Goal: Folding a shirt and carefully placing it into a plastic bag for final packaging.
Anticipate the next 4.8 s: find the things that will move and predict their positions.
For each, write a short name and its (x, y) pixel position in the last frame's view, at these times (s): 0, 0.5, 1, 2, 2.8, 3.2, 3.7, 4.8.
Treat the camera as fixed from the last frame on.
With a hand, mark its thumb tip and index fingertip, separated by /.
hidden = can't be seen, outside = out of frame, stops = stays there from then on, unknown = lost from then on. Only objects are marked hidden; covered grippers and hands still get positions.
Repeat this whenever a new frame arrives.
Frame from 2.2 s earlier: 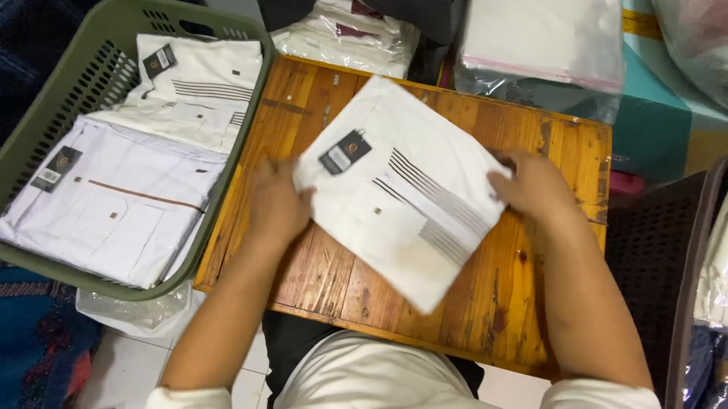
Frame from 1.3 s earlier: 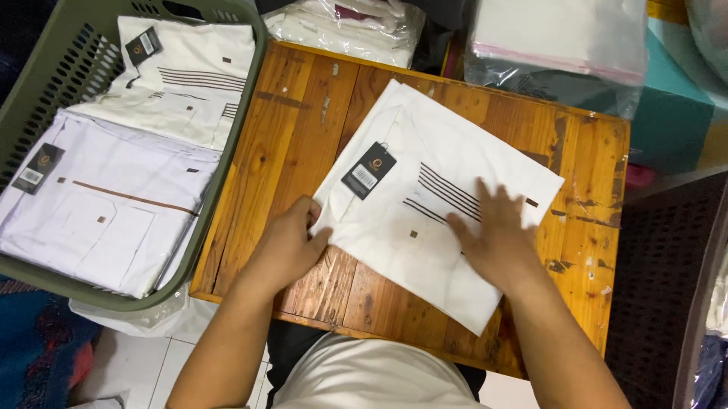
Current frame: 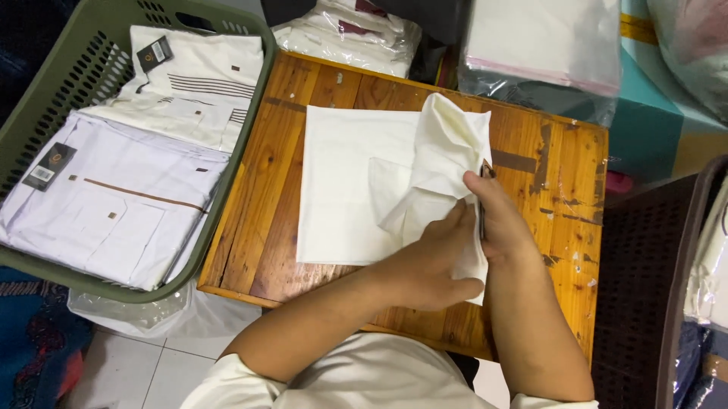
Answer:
white shirt with brown stripes: (398, 193) (407, 197) (413, 198) (447, 201) (463, 204) (443, 203) (421, 200) (424, 197)
left hand: (491, 287)/(483, 196) (373, 223)/(344, 192) (410, 198)/(409, 197) (530, 248)/(543, 213) (299, 163)/(290, 157) (272, 154)/(264, 149) (320, 165)/(293, 137) (267, 145)/(272, 143)
right hand: (464, 175)/(460, 159) (469, 178)/(456, 174) (476, 186)/(477, 171) (538, 216)/(552, 192) (602, 227)/(607, 200) (596, 226)/(599, 195) (629, 224)/(647, 213) (448, 241)/(462, 192)

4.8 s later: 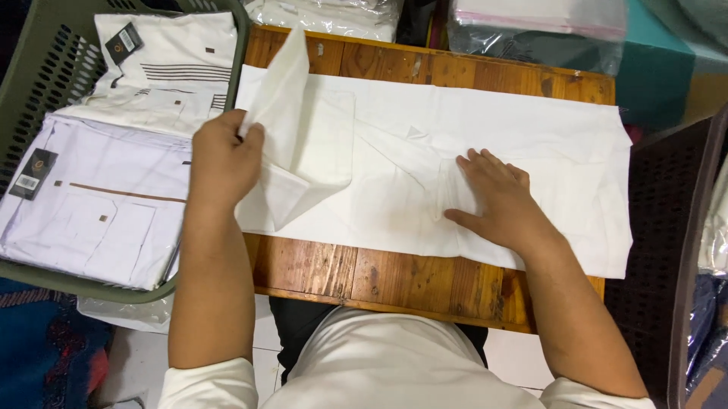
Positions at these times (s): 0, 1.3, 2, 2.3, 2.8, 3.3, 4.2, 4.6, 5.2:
white shirt with brown stripes: (421, 170) (416, 174) (401, 168) (389, 170) (422, 183) (432, 177) stops
left hand: (250, 131)/(256, 128) (341, 169)/(326, 158) (129, 100)/(97, 129) (99, 87)/(71, 114) (266, 108)/(261, 141) (373, 168)/(360, 170) (378, 189)/(372, 194) (358, 179)/(364, 126) (371, 183)/(377, 178)
right hand: (449, 214)/(460, 161) (334, 135)/(350, 149) (258, 182)/(245, 148) (252, 184)/(242, 156) (347, 48)/(321, 59) (360, 118)/(354, 84) (368, 100)/(351, 88) (361, 99)/(354, 90) (367, 93)/(360, 85)

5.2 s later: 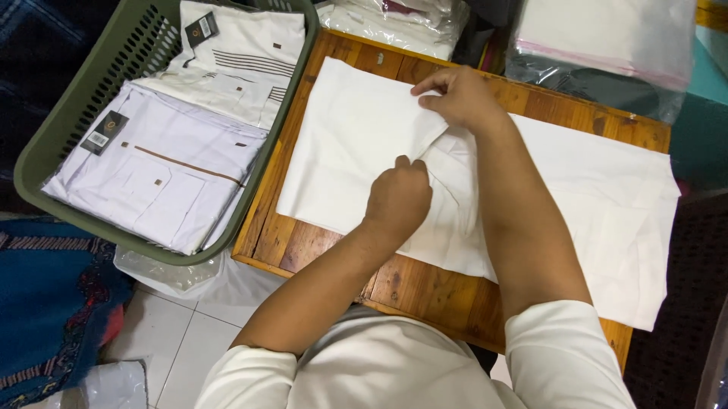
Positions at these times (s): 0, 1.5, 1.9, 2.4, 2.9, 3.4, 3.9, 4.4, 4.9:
left hand: (408, 189)/(414, 185) (345, 85)/(351, 68) (346, 99)/(324, 54) (370, 141)/(351, 92) (364, 118)/(340, 83) (359, 123)/(345, 94) (346, 124)/(329, 90) (330, 125)/(306, 115) (319, 126)/(308, 124)
right hand: (419, 101)/(414, 93) (443, 114)/(439, 109) (450, 118)/(435, 109) (449, 112)/(459, 92) (397, 162)/(415, 129) (381, 164)/(397, 129) (379, 161)/(403, 126) (368, 174)/(401, 123) (400, 179)/(415, 142)

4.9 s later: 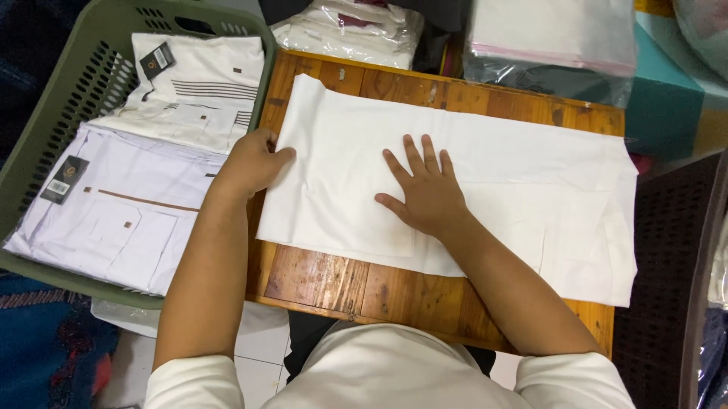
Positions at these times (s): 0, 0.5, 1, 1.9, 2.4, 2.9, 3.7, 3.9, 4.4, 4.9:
white shirt with brown stripes: (449, 191) (474, 197) (544, 219) (527, 204) (553, 215) (469, 189) (425, 185) (427, 183) (438, 184) (438, 180)
left hand: (289, 150)/(279, 149) (336, 138)/(329, 135) (529, 137)/(506, 113) (456, 177)/(437, 163) (488, 158)/(473, 152) (319, 125)/(325, 124) (445, 197)/(446, 165) (456, 193)/(456, 167) (456, 172)/(453, 170) (456, 275)/(470, 230)
right hand: (376, 194)/(386, 154) (380, 173)/(377, 152) (499, 189)/(508, 167) (599, 206)/(590, 195) (559, 179)/(568, 165) (326, 196)/(323, 142) (599, 223)/(614, 205) (589, 233)/(605, 225) (616, 214)/(615, 216) (605, 259)/(622, 230)

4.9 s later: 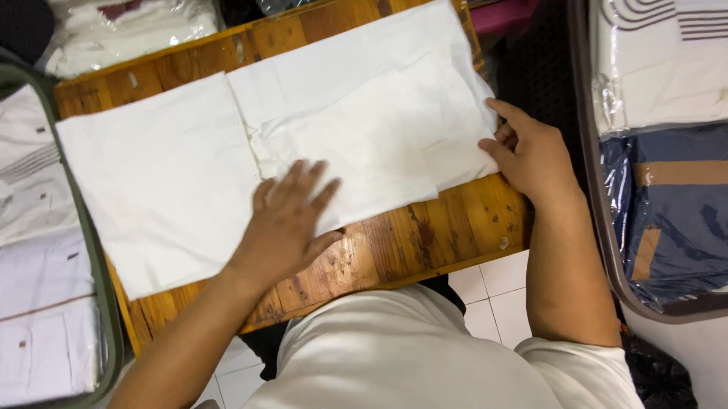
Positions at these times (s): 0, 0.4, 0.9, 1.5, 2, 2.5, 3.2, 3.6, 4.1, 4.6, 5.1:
white shirt with brown stripes: (279, 150) (279, 151) (287, 151) (293, 145) (286, 147) (287, 150) (287, 150) (294, 148) stops
left hand: (344, 235)/(339, 183) (354, 205)/(351, 168) (352, 106)/(352, 97) (404, 213)/(407, 164) (349, 224)/(361, 199) (338, 203)/(345, 190) (361, 252)/(373, 208) (422, 235)/(424, 184) (451, 216)/(465, 171) (449, 173)/(445, 127) (426, 50)/(436, 38)
right hand: (487, 142)/(492, 104) (515, 139)/(533, 110) (460, 183)/(463, 171) (442, 214)/(438, 182) (448, 192)/(440, 184) (437, 190)/(441, 169) (439, 196)/(429, 173) (519, 179)/(520, 162) (505, 159)/(511, 170) (472, 166)/(473, 132) (495, 47)/(479, 41)

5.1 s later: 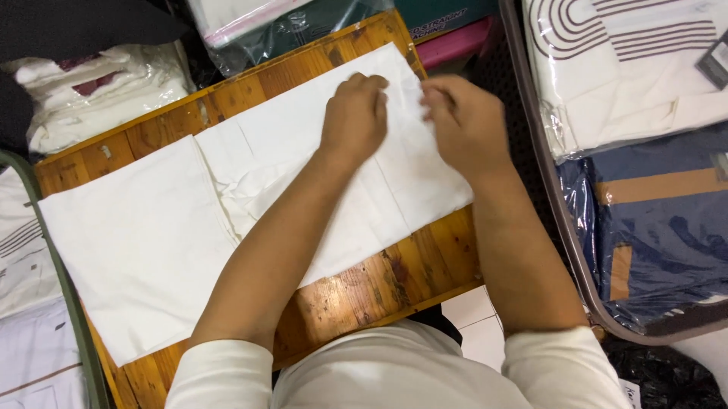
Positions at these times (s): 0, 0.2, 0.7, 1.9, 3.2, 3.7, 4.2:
white shirt with brown stripes: (259, 201) (254, 199) (258, 199) (245, 205) stops
left hand: (378, 97)/(387, 84) (385, 104)/(375, 83) (313, 138)/(321, 127) (97, 280)/(70, 275) (90, 272)/(92, 276) (100, 270)/(92, 278) (110, 219)/(65, 191)
right hand: (435, 93)/(421, 88) (401, 84)/(407, 86) (369, 157)/(360, 123) (266, 258)/(258, 218) (240, 262)/(241, 242) (251, 257)/(252, 237) (199, 270)/(181, 220)

